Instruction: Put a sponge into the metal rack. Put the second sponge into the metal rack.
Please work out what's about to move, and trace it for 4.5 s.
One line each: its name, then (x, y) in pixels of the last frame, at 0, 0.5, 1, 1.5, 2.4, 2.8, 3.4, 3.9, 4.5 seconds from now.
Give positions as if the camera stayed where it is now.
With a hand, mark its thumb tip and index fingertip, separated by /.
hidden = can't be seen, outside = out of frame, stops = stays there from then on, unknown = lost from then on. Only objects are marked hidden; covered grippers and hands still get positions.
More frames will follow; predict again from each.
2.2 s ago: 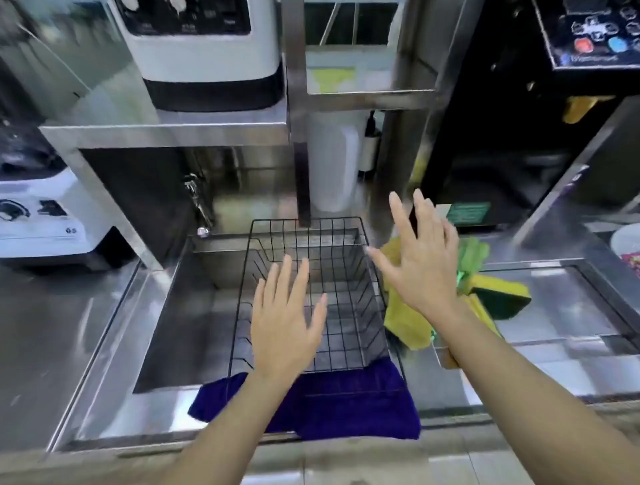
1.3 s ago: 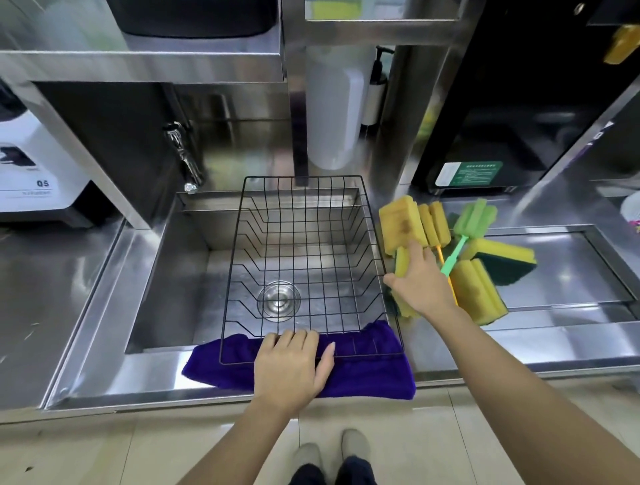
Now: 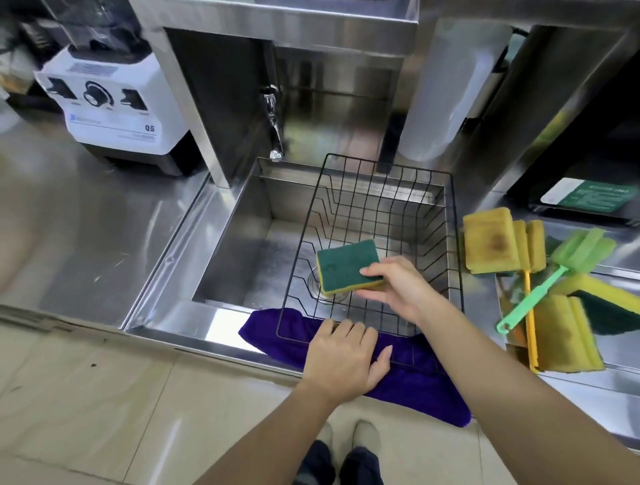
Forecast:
yellow sponge with green scouring pad: (349, 267) (342, 303) stops
yellow sponge with green scouring pad: (565, 333) (565, 333) (565, 333) (565, 333) (558, 266) (439, 252) (350, 254) (343, 266) (349, 267)
left hand: (384, 337)/(360, 339) (384, 335)/(361, 338) (384, 336)/(365, 327) (384, 335)/(365, 329) (384, 335)/(364, 330) (383, 336)/(363, 332) (384, 337)/(365, 334) (385, 338)/(365, 334) (405, 340)/(383, 334)
right hand: (360, 274)/(366, 263) (351, 312)/(352, 292) (358, 293)/(367, 258) (551, 279)/(587, 270) (528, 244)/(555, 252) (418, 240)/(444, 238) (345, 276)/(355, 249) (345, 287)/(339, 265) (393, 261)/(392, 231)

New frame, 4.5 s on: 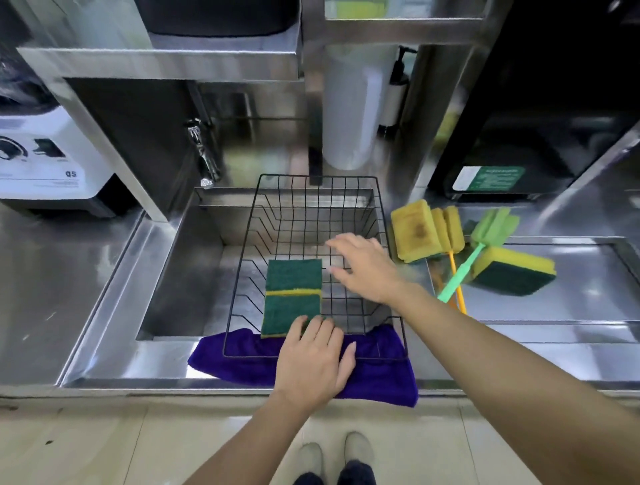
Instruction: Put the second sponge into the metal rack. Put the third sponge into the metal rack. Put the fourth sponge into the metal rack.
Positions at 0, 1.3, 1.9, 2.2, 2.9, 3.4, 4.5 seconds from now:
yellow sponge with dark green scouring pad: (513, 272) (524, 245) (334, 215) (312, 223) (296, 243) stops
stained yellow sponge with green scouring pad: (415, 231) (415, 231) (415, 231) (415, 231) (415, 231) (415, 231) (409, 217)
left hand: (349, 335)/(331, 334) (394, 342)/(368, 343) (308, 311)/(292, 305) (312, 317)/(297, 323) (307, 316)/(293, 327) (306, 317)/(294, 328) (376, 357)/(355, 343)
right hand: (328, 264)/(325, 236) (511, 239)/(549, 231) (347, 207)/(366, 211) (325, 220)/(342, 221) (309, 235)/(323, 240) (301, 239)/(317, 241) (398, 224)/(396, 221)

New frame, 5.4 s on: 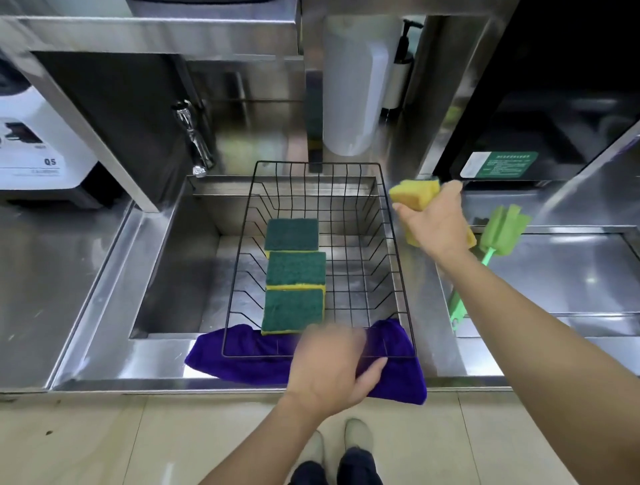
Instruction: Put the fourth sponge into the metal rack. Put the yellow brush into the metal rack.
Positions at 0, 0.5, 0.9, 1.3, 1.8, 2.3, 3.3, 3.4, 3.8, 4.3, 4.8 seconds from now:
stained yellow sponge with green scouring pad: (415, 200) (378, 170) (311, 191) (294, 205) stops
yellow sponge brush with orange handle: (470, 239) (470, 239) (470, 239) (470, 239) (470, 239) (470, 239) (464, 215) (455, 198) (383, 203) (335, 256) (336, 255)
left hand: (378, 347)/(351, 333) (321, 322)/(299, 337) (321, 323)/(300, 338) (320, 323)/(301, 338) (318, 322)/(299, 338) (336, 327)/(314, 332) (378, 344)/(345, 345) stops
right hand: (394, 202)/(433, 194) (364, 177)/(393, 160) (307, 213)/(326, 178) (298, 211)/(300, 202) (307, 219)/(308, 202) (406, 205)/(415, 187) (459, 212)/(464, 194) (450, 196)/(457, 177) (380, 193)/(400, 171) (332, 264)/(342, 242) (334, 258)/(341, 233)

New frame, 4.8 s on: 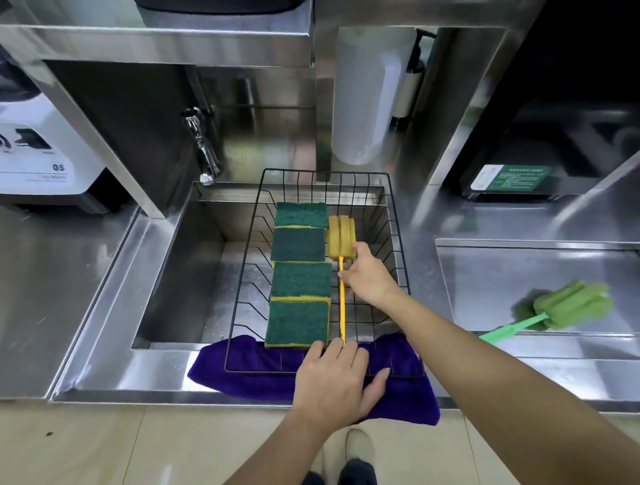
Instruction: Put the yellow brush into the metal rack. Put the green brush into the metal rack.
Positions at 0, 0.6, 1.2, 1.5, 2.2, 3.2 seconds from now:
green sponge brush: (540, 318) (540, 318) (548, 316) (561, 284) (368, 243) (361, 255)
left hand: (381, 360)/(353, 362) (399, 353)/(365, 354) (399, 361)/(366, 361) (394, 363)/(361, 360) (384, 362)/(351, 359) (383, 352)/(359, 353)
right hand: (340, 270)/(348, 244) (496, 278)/(513, 279) (519, 325)/(559, 319) (547, 289)/(569, 281) (362, 255)/(363, 241) (367, 239)/(365, 230)

